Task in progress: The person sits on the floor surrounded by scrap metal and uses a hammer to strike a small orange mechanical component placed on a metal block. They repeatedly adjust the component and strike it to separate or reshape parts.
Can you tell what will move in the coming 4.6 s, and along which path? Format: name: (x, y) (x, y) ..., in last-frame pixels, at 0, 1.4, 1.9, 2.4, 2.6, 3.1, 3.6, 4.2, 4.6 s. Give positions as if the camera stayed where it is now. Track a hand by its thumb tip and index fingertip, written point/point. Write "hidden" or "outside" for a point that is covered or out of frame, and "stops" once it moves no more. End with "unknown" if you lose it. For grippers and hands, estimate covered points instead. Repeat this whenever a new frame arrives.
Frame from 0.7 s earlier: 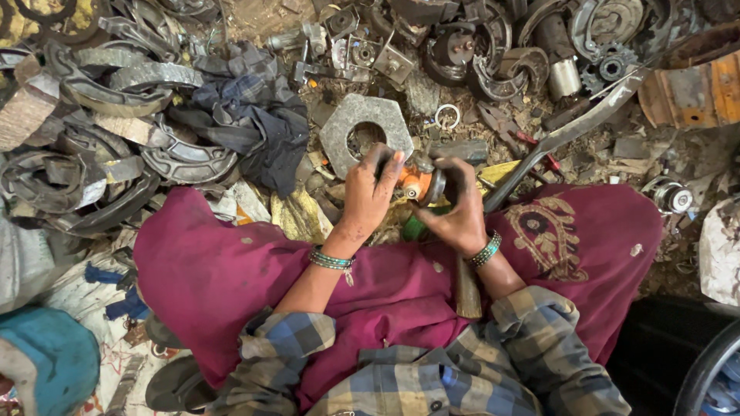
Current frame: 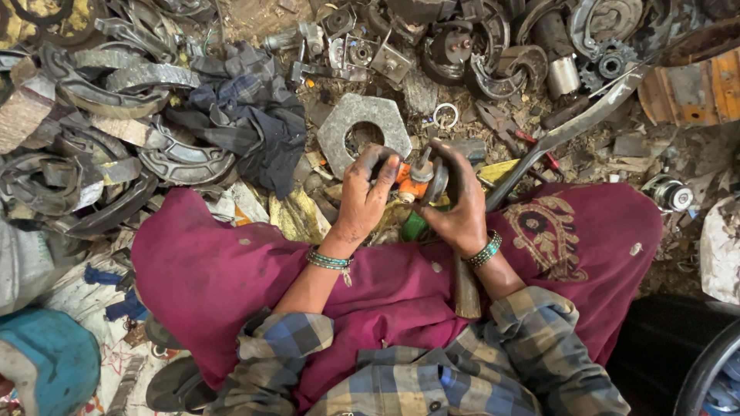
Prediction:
orange mechanical component with dark round end: (417, 179) (418, 174) (423, 169) (420, 161) (419, 161) (411, 166) (414, 165) (415, 163) (365, 117)
left hand: (396, 158)/(395, 161) (416, 159)/(400, 156) (416, 151)/(404, 168) (414, 148)/(403, 151) (413, 146)/(401, 149) (408, 145)/(399, 153) (407, 150)/(397, 161) (410, 148)/(397, 162) (341, 89)/(361, 103)
right hand: (411, 204)/(443, 148) (404, 201)/(432, 148) (410, 192)/(439, 144) (411, 186)/(434, 139) (412, 189)/(433, 137) (405, 193)/(426, 141) (407, 188)/(426, 147) (406, 187)/(425, 146) (422, 163)/(426, 142)

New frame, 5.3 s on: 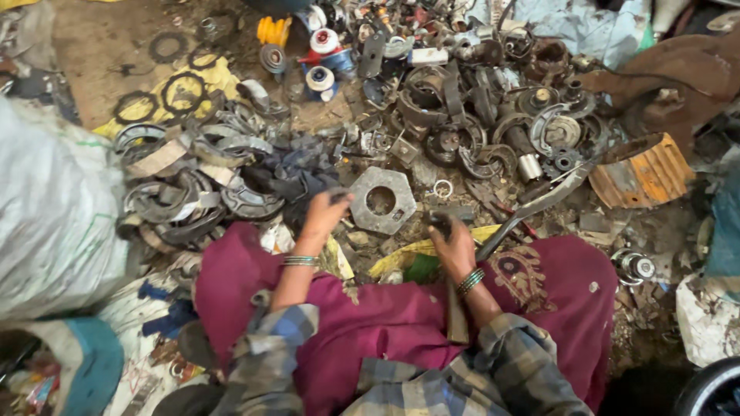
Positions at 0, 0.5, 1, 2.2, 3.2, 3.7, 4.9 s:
wooden-handled hammer: (454, 281) (455, 265) (495, 248) (656, 261) hidden hidden hidden
rusty metal shear lever: hidden hidden hidden hidden (665, 158) (631, 164) (631, 164)
left hand: (356, 190)/(354, 186) (367, 202)/(355, 197) (353, 215)/(347, 207) (357, 217)/(349, 208) (370, 216)/(359, 201) (375, 212)/(364, 198) (385, 195)/(370, 188)
right hand: (430, 229)/(440, 214) (444, 235)/(437, 242) (483, 229)/(470, 230) (657, 246)/(638, 236) (675, 221)/(648, 208) (639, 218)/(642, 208) (420, 162)/(430, 136)

